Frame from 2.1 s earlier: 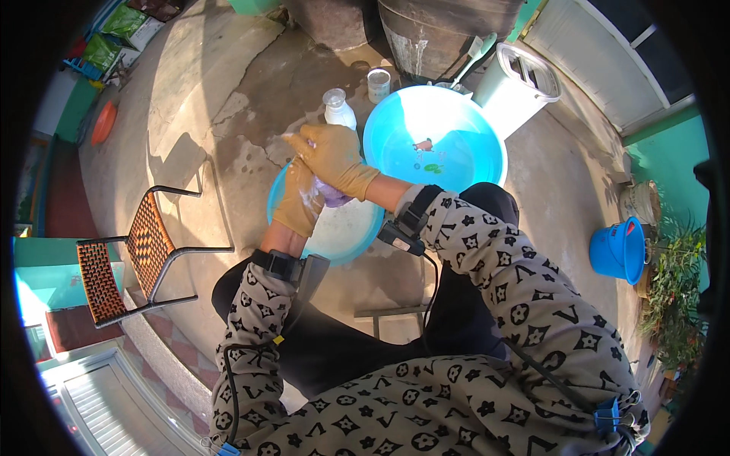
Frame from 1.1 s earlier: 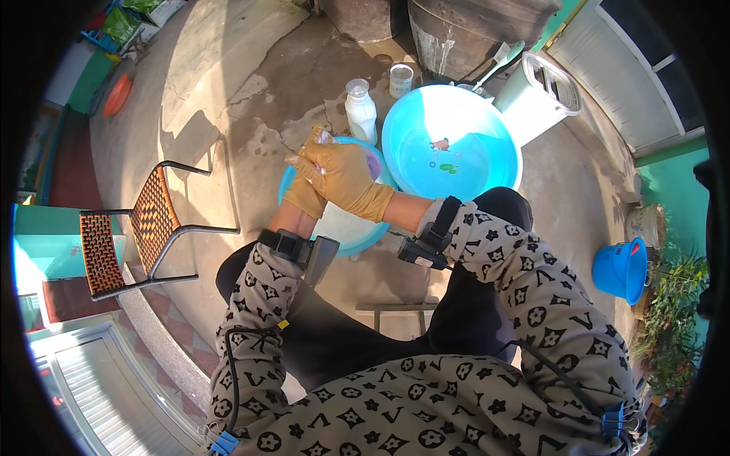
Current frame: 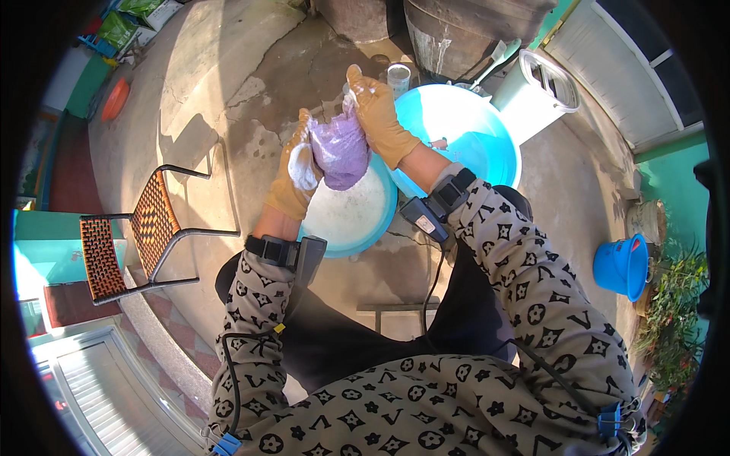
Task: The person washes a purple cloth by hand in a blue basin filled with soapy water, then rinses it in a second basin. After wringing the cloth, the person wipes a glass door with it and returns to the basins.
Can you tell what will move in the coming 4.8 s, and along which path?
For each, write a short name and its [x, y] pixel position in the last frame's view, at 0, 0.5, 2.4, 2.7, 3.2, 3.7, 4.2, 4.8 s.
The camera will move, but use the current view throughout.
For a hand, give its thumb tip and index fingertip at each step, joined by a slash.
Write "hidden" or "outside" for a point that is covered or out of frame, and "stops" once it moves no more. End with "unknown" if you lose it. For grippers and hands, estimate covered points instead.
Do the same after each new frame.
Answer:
purple cloth: [339, 150] [334, 133] [344, 193] [368, 162] [349, 165] [348, 127] [332, 121] [344, 129]
left hand: [302, 117]/[325, 118] [297, 111]/[305, 99] [312, 125]/[332, 121] [314, 127]/[335, 121] [318, 116]/[344, 115] [315, 140]/[318, 125] [273, 117]/[275, 105] [290, 120]/[286, 106]
right hand: [348, 76]/[348, 98] [330, 102]/[329, 99] [300, 129]/[320, 140] [296, 134]/[320, 143] [329, 91]/[342, 109] [381, 48]/[378, 61] [376, 54]/[377, 53] [350, 82]/[347, 78]

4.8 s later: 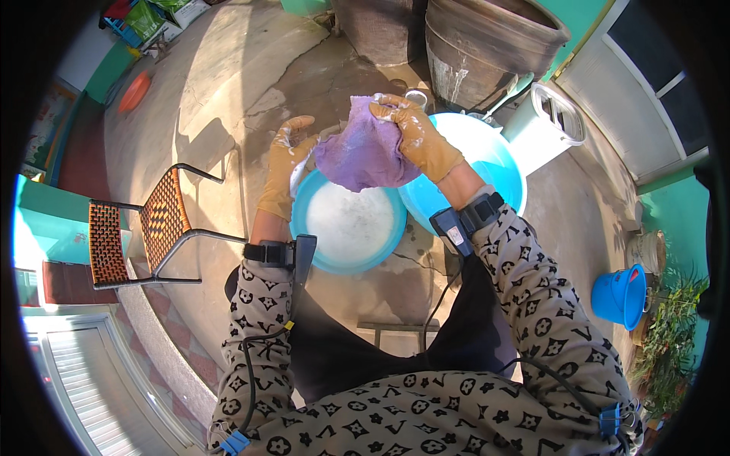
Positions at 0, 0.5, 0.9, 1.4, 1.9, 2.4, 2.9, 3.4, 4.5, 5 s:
purple cloth: [364, 149] [364, 168] [368, 163] [373, 165] [366, 158] [334, 152] [348, 138] [347, 177] [447, 179] [444, 190]
left hand: [313, 136]/[310, 121] [343, 137]/[345, 124] [336, 130]/[336, 126] [248, 120]/[250, 115] [358, 178]/[353, 153] [309, 127]/[326, 120] [308, 122]/[324, 119] [332, 139]/[354, 138] [442, 174]/[444, 159] [428, 191]/[434, 178]
right hand: [373, 106]/[370, 101] [358, 124]/[348, 122] [353, 129]/[348, 128] [361, 128]/[361, 124] [363, 117]/[356, 114] [348, 155]/[347, 121] [360, 115]/[363, 106] [325, 157]/[342, 159] [457, 184]/[460, 173] [452, 193]/[451, 173]

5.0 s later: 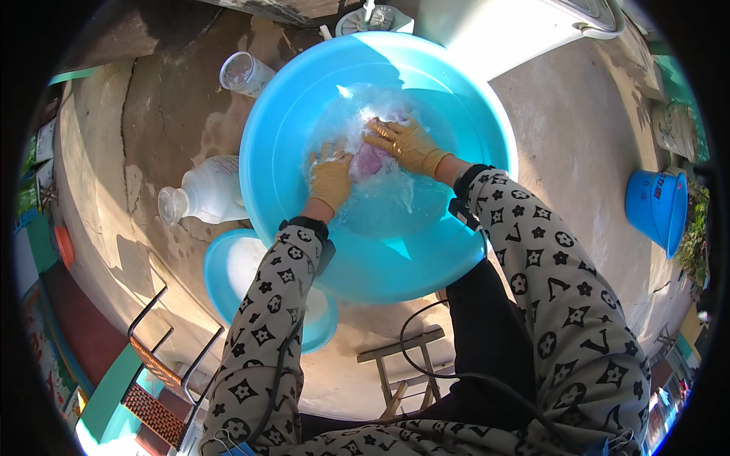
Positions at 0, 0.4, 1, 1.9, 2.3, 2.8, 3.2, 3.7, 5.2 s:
purple cloth: [370, 154] [365, 156] [358, 137] [362, 154] [366, 148] [375, 168] [363, 142] [359, 132] [353, 140]
left hand: [347, 175]/[345, 149] [326, 166]/[331, 171] [316, 175]/[332, 170] [327, 179]/[315, 163] [322, 165]/[321, 163] [331, 174]/[327, 172] [325, 177]/[323, 175] [294, 153]/[290, 147] [287, 148]/[284, 153]
right hand: [381, 164]/[363, 138] [416, 118]/[423, 120] [395, 172]/[400, 161] [397, 140]/[397, 133] [402, 134]/[402, 131] [416, 149]/[411, 147] [422, 147]/[419, 142] [425, 98]/[420, 88] [403, 115]/[406, 114]

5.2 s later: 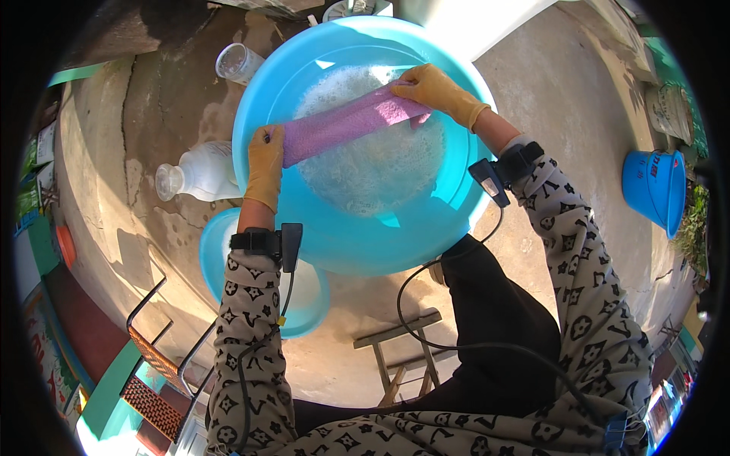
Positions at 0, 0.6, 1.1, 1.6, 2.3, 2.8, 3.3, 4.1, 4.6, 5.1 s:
purple cloth: [348, 122] [368, 144] [337, 156] [367, 140] [336, 158] [350, 132] [357, 149] [359, 138] [343, 169] [338, 155]
left hand: [283, 128]/[280, 135] [353, 179]/[344, 144] [315, 129]/[341, 132] [351, 136]/[345, 139] [335, 136]/[347, 136] [332, 137]/[314, 135] [333, 147]/[333, 154] [324, 143]/[337, 156] [325, 141]/[344, 143] [324, 140]/[350, 137]
right hand: [393, 91]/[397, 92] [397, 135]/[385, 123] [325, 173]/[334, 164] [366, 108]/[378, 108] [335, 178]/[339, 171] [367, 120]/[374, 111] [381, 129]/[382, 120] [371, 108]/[382, 101] [327, 138]/[341, 145] [330, 159]/[336, 151]

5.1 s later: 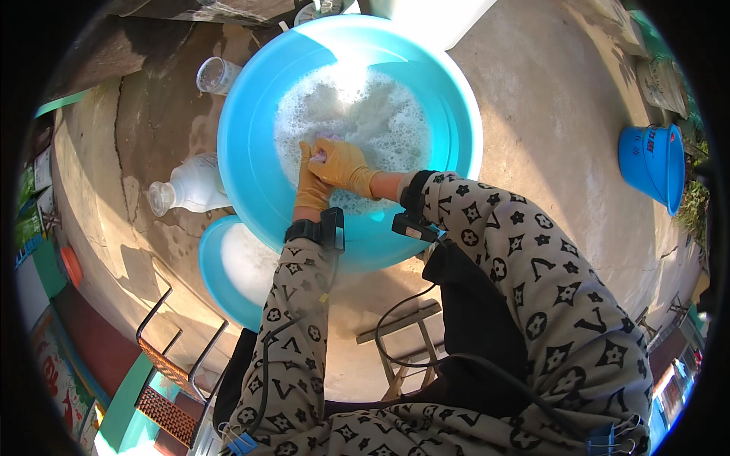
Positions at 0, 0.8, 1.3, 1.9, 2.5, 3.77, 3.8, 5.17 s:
purple cloth: [321, 156] [325, 146] [348, 176] [326, 140] [335, 132] [337, 140] [335, 140] [345, 160]
left hand: [306, 142]/[331, 137] [319, 137]/[337, 129] [320, 140]/[337, 149] [284, 150]/[289, 158] [303, 132]/[301, 124] [315, 137]/[319, 142] [312, 133]/[321, 141] [324, 134]/[340, 134]
right hand: [312, 161]/[318, 152] [315, 147]/[331, 141] [319, 139]/[334, 145] [358, 100]/[366, 101] [354, 113]/[348, 105] [347, 124]/[355, 122] [337, 130]/[345, 130] [319, 135]/[333, 133]

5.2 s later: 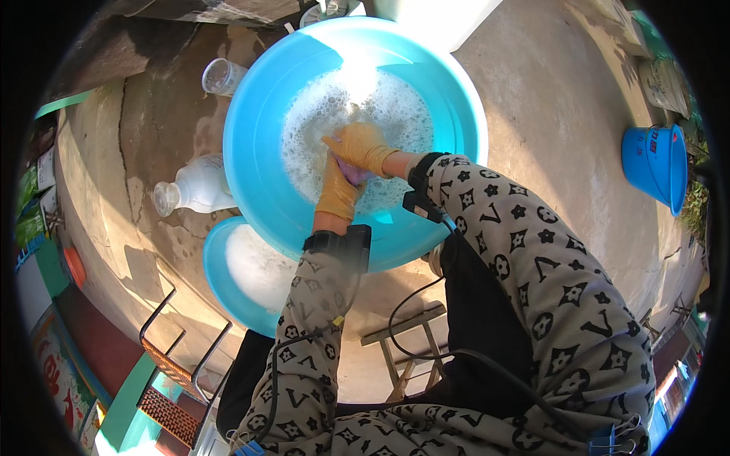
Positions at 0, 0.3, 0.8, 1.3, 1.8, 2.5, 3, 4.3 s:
purple cloth: [352, 171] [341, 144] [340, 174] [344, 143] [347, 152] [263, 158] [209, 141] [152, 152]
left hand: [330, 143]/[347, 143] [313, 154]/[329, 160] [330, 147]/[341, 138] [312, 155]/[310, 161] [339, 167]/[327, 158] [275, 162]/[254, 142] [186, 163]/[164, 136] [205, 133]/[196, 111]
right hand: [325, 145]/[339, 142] [350, 133]/[366, 132] [319, 156]/[338, 158] [354, 113]/[372, 117] [367, 149]/[369, 141] [255, 211]/[235, 170] [248, 155]/[228, 91] [130, 237]/[87, 173]

